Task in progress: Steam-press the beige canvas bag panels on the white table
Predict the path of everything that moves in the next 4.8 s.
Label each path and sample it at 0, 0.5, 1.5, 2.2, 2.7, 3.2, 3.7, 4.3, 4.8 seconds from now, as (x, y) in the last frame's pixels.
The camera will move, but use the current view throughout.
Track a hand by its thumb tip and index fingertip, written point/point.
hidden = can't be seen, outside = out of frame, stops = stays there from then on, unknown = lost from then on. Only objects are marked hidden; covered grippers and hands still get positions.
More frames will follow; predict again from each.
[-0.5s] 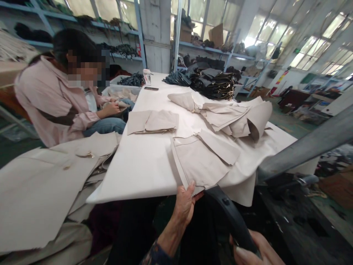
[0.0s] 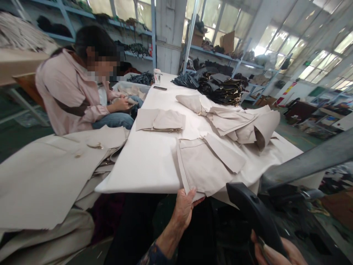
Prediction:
black handheld steamer nozzle: hidden (217, 177) (202, 154) (217, 163) (212, 188) (203, 233) (183, 218) (212, 196) (221, 202)
beige canvas bag panel with gold clasp: (208, 163) (210, 162) (206, 163) (205, 169) (200, 184) (207, 201) (201, 201) (178, 204) (137, 120)
left hand: (197, 184)/(199, 183) (191, 164)/(190, 154) (186, 167)/(184, 147) (188, 157)/(186, 147) (174, 170)/(174, 159) (176, 197)/(176, 184) (168, 202)/(169, 187) (151, 184)/(153, 170) (163, 140)/(182, 131)

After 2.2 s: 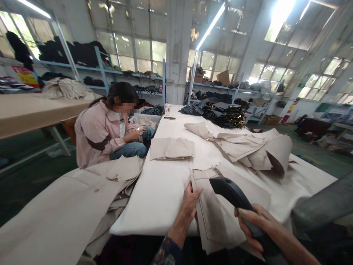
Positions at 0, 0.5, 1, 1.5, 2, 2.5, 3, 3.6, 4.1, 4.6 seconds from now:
black handheld steamer nozzle: (236, 199) (237, 233) outside outside (239, 244) (250, 253) (261, 261) (216, 221) (222, 211) (237, 213)
beige canvas bag panel with gold clasp: (223, 205) (220, 225) (233, 250) (227, 249) (200, 253) (158, 158) (179, 195) (174, 194) (172, 194) (177, 190)
left hand: (204, 191)/(199, 178) (191, 206)/(189, 192) (197, 244)/(196, 225) (190, 250)/(188, 229) (171, 226)/(171, 207) (180, 175)/(196, 165) (191, 227)/(200, 216) (192, 229)/(198, 218) (192, 229)/(198, 217) (183, 204)/(181, 189)

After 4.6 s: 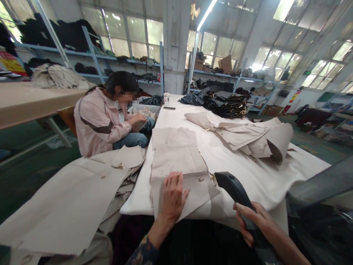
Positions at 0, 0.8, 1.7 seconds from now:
left hand: (187, 188)/(184, 175) (197, 186)/(202, 181) (204, 197)/(203, 187)

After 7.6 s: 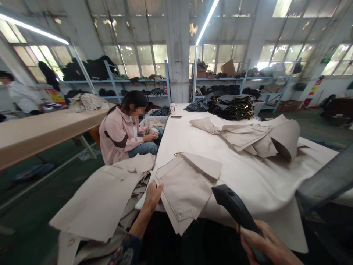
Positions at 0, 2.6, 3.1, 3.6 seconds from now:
black handheld steamer nozzle: (236, 208) (292, 199) hidden hidden
beige canvas bag panel with gold clasp: (186, 185) (193, 176) (199, 168) (197, 173)
left hand: (163, 183)/(164, 184) (186, 145)/(183, 153) (210, 182)/(213, 180) (197, 205)/(201, 197)
right hand: (236, 222)/(243, 244) (290, 219)/(289, 240) unknown

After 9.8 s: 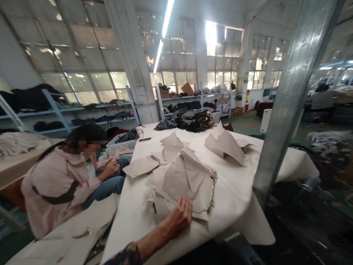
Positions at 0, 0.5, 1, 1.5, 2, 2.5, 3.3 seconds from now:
black handheld steamer nozzle: hidden hidden (210, 249) (215, 246) (231, 213) (220, 189) (227, 188)
stack of beige zippered canvas panels: (186, 184) (189, 192) (187, 191) (184, 192) (188, 195) (187, 194) (190, 196)
left hand: (188, 209)/(193, 201) (183, 230)/(190, 217) (177, 236)/(187, 217) (177, 235)/(187, 218) (177, 237)/(188, 222) (185, 223)/(191, 228) (187, 221)/(190, 230)

